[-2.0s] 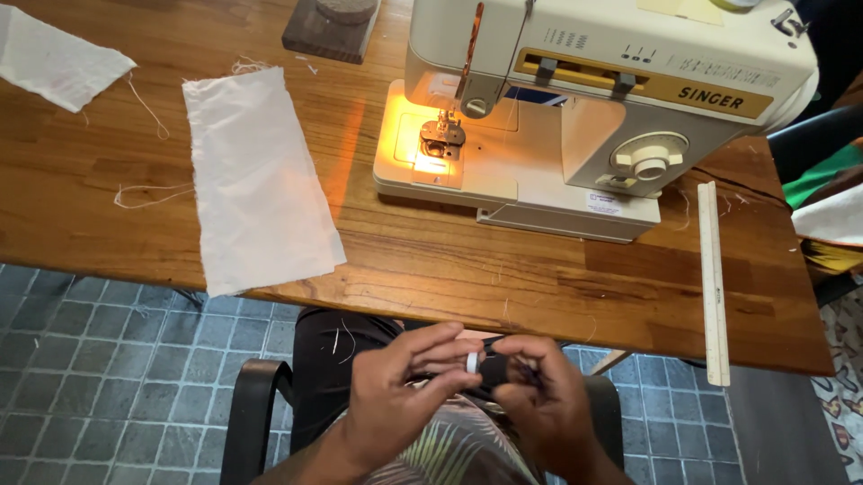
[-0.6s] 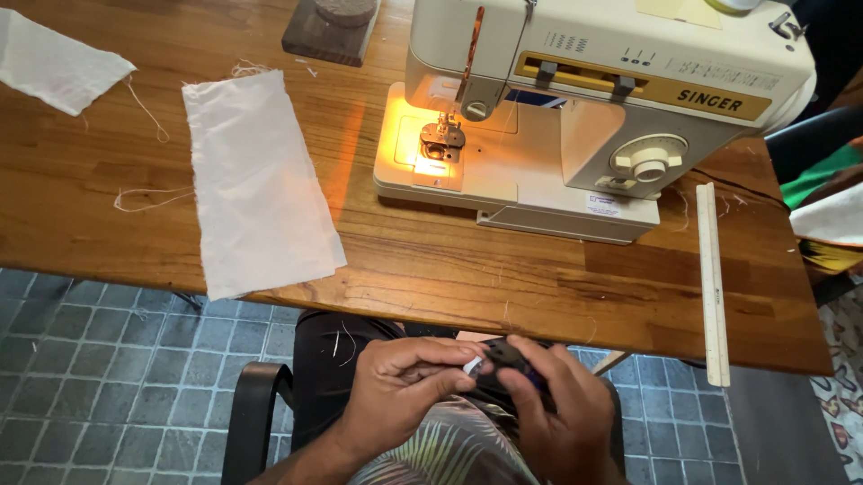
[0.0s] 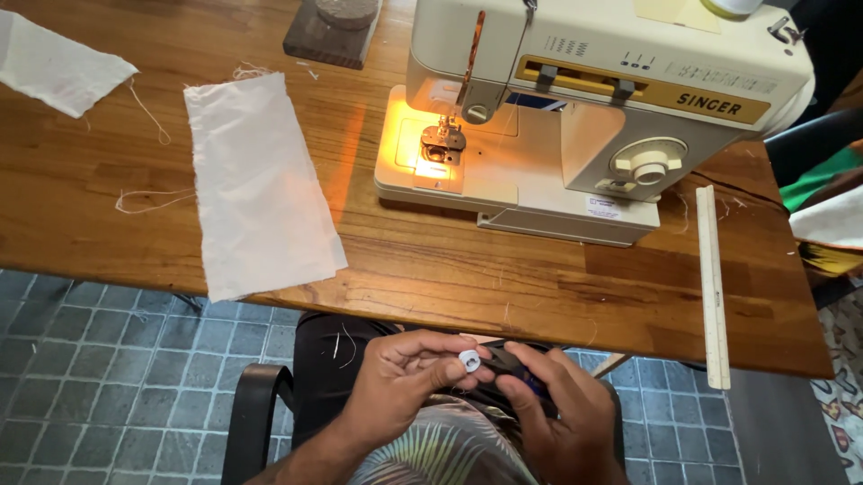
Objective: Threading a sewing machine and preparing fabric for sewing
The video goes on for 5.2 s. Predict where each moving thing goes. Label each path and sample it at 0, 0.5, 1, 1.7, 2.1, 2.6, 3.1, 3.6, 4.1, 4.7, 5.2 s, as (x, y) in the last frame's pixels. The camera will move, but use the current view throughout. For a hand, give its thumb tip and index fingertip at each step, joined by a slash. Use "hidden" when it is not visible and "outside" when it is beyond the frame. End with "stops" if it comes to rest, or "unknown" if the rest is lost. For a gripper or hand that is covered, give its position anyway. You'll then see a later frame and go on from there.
small white bobbin: (469, 361) (465, 360) (465, 364) (463, 364) (466, 367) (468, 368) (467, 362) (464, 334) stops
blue thread snips: (520, 373) (517, 369) (501, 371) (498, 372) (500, 371) (497, 372) (496, 369) (491, 343) stops
left hand: (464, 367)/(477, 347) (460, 356)/(477, 344) (458, 359)/(478, 352) (458, 357)/(478, 355) (461, 360)/(480, 355) (463, 364)/(478, 354) (462, 358)/(479, 349) (461, 330)/(474, 319) stops
right hand: (509, 379)/(512, 349) (514, 382)/(513, 350) (505, 393)/(504, 358) (502, 391)/(502, 363) (509, 396)/(506, 359) (502, 392)/(504, 359) (503, 387)/(505, 359) (495, 359)/(497, 330) (497, 353)/(499, 326) (494, 355)/(498, 330) (490, 353)/(492, 333)

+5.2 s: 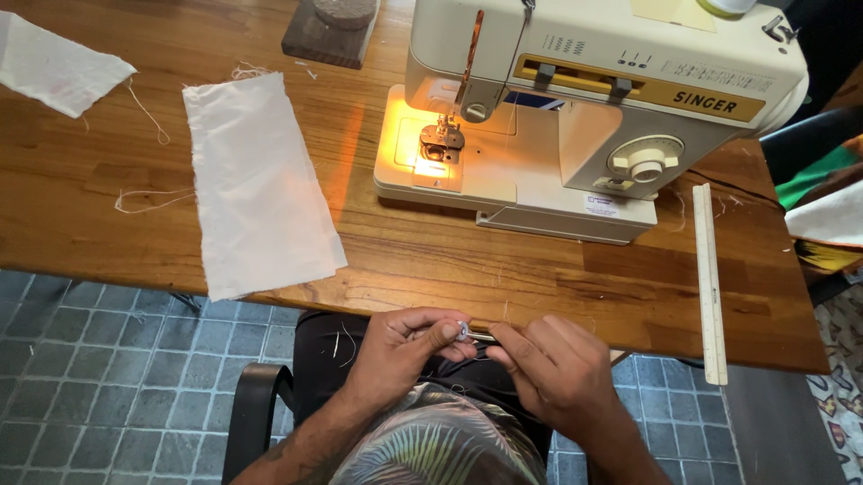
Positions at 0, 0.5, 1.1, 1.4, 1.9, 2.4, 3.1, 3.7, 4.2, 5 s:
blue thread snips: (487, 338) (517, 343) (504, 343) (502, 346) (496, 337) (489, 332) (496, 332) (493, 334) (495, 329) (517, 338)
right hand: (490, 350)/(493, 330) (501, 351)/(505, 326) (492, 354)/(487, 326) (491, 360)/(482, 325) (498, 355)/(496, 329) (492, 350)/(493, 327) (502, 344)/(502, 323) (495, 350)/(496, 327) (503, 344)/(499, 325) (474, 348)/(477, 319)

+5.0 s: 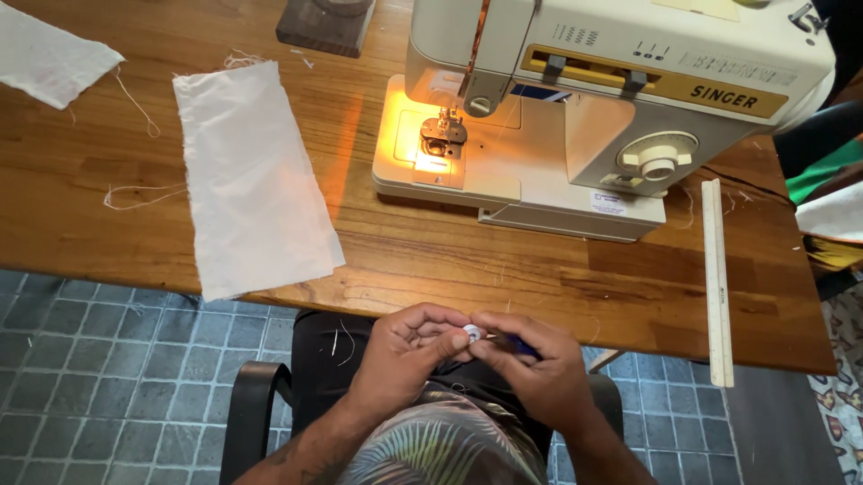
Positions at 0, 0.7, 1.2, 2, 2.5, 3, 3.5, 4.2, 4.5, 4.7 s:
small white bobbin: (472, 333) (454, 283) (452, 259) (465, 232) (477, 212) (472, 210) (447, 233) (434, 222) (423, 211) (422, 213)
blue thread snips: (519, 346) (503, 245) (488, 190) stops
left hand: (466, 339)/(467, 325) (462, 301)/(444, 259) (449, 263)/(449, 240) (461, 250)/(469, 228) (438, 249)/(440, 255) (438, 302)/(432, 313) (445, 239)/(452, 221) (434, 231)/(428, 218) (420, 213)/(419, 206) (415, 221)/(419, 207)
right hand: (474, 352)/(477, 322) (520, 272)/(521, 251) (462, 279)/(466, 259) (476, 233)/(474, 224) (487, 218)/(482, 199) (478, 218)/(485, 198) (463, 244)/(471, 227) (451, 256)/(449, 251) (420, 324)/(418, 323) (445, 332)/(460, 339)

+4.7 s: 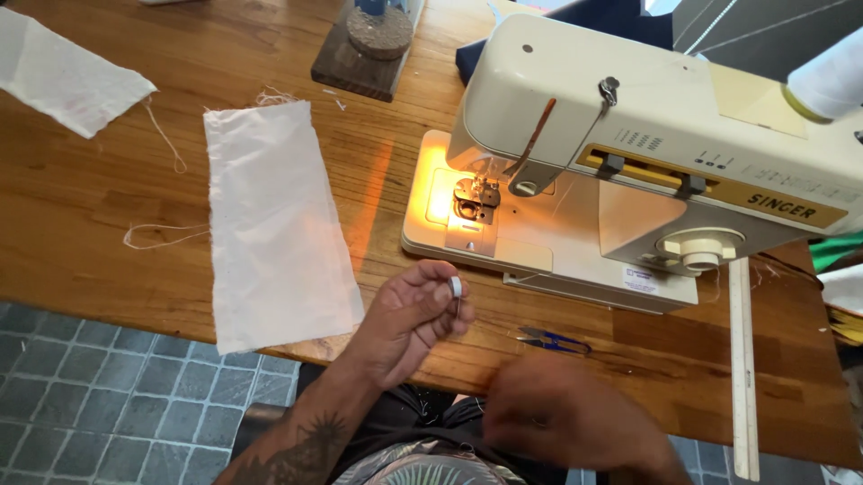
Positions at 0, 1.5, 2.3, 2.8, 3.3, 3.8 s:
small white bobbin: (456, 287) (466, 209) stops
left hand: (448, 296)/(452, 278) (437, 220)/(438, 223) (466, 242)/(459, 249) (456, 234)/(450, 240) (398, 188)/(389, 196) (405, 158)/(402, 160)
right hand: (481, 435)/(493, 438) (473, 213)/(471, 213) (480, 211)/(458, 206) (501, 217)/(477, 203) (513, 225)/(488, 204) (495, 242)/(474, 238)

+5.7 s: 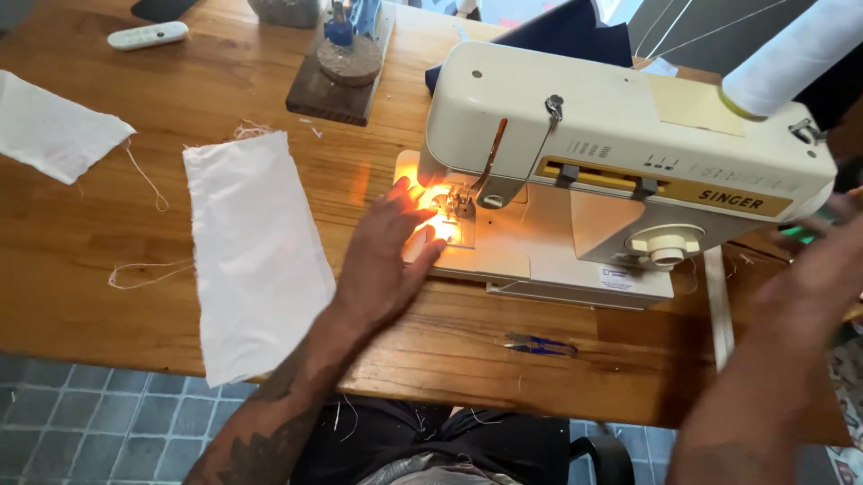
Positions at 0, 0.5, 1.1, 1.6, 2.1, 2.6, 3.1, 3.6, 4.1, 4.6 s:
large white thread spool: (790, 58) (790, 58) (790, 58) (790, 58) (790, 58) (790, 58) (552, 275) (329, 477) (750, 324) outside
sewing machine handwheel: (817, 199) (819, 194) (826, 203) (838, 207) stops
left hand: (440, 242)/(432, 217) (443, 249)/(441, 227) (543, 242)/(535, 231) (490, 306)/(498, 300) (491, 304)/(498, 296) (414, 378)/(416, 356) (348, 473)/(305, 429) (351, 454)/(343, 435) (540, 440)/(551, 462) (481, 409)/(494, 378)
right hand: (851, 194)/(826, 171) (823, 198)/(827, 161) (807, 236)/(857, 206) (512, 294)/(522, 269) (592, 308)/(660, 301) (523, 400)/(554, 432) (399, 426)/(394, 413) (377, 480)/(364, 439) (824, 426)/outside outside

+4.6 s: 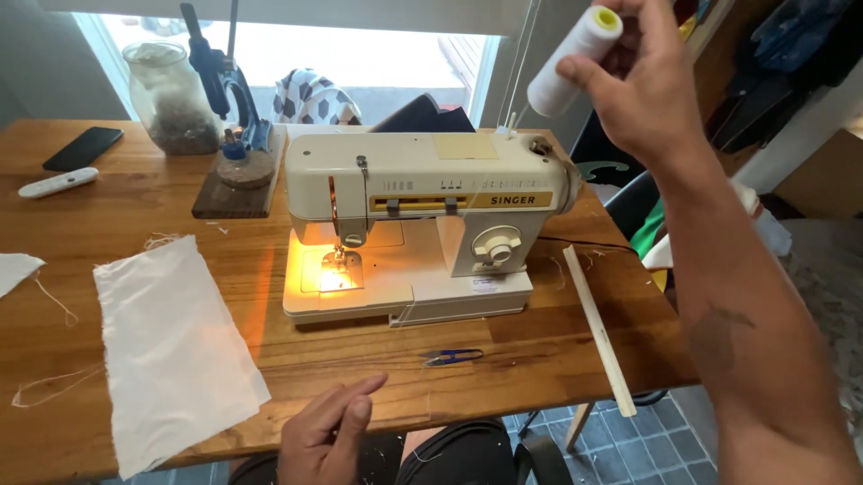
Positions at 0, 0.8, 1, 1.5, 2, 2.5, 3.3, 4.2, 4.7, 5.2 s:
large white thread spool: (573, 62) (520, 97) stops
left hand: (366, 401)/(379, 377) (190, 299)/(214, 289) (166, 255)/(193, 249) (228, 271)/(245, 266) (316, 307)/(327, 305) (372, 314)/(375, 314) (248, 262)/(250, 261) (291, 147)/(290, 152) (290, 160)/(293, 167) (293, 161)/(294, 169)
right hand: (564, 67)/(596, 16) (409, 169)/(387, 141) (383, 162)/(373, 150) (374, 147)/(388, 155) (379, 156)/(395, 164) (376, 262)/(381, 256) (292, 285)/(305, 278) unknown

